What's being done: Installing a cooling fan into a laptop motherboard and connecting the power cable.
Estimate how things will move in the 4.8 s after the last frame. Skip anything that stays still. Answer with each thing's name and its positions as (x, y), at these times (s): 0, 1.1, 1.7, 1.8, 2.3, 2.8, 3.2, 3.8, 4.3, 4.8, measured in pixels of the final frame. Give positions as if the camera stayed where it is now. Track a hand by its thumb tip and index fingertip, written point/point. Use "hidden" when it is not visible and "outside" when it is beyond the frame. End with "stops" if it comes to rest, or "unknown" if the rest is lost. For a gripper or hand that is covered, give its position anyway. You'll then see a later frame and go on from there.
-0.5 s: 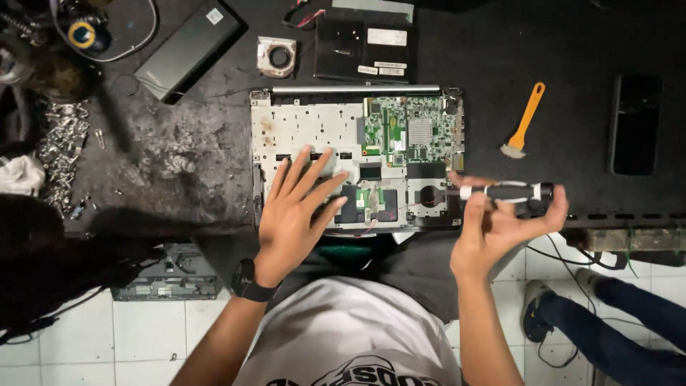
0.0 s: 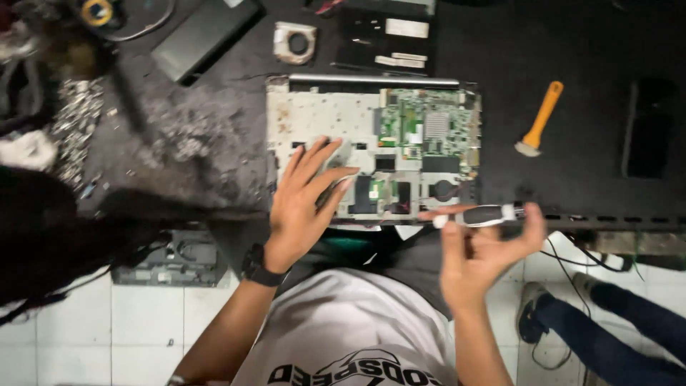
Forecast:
black and white screwdriver: (477, 217) (347, 216) (342, 221) (344, 218) (345, 224) (346, 221) (350, 220) (420, 199) (520, 202) (565, 242)
left hand: (348, 182)/(358, 171) (321, 216)/(310, 169) (319, 218)/(310, 170) (317, 219)/(310, 173) (318, 219)/(310, 172) (318, 219)/(312, 171) (319, 218)/(312, 172) (340, 232)/(342, 199) (384, 122)/(389, 121) (388, 51)/(379, 28)
right hand: (448, 218)/(521, 202) (334, 226)/(348, 212) (334, 225)/(345, 214) (332, 224)/(351, 209) (330, 227)/(348, 220) (332, 229)/(352, 213) (334, 228)/(360, 215) (395, 210)/(462, 185) (487, 206)/(572, 203) (536, 240)/(619, 248)

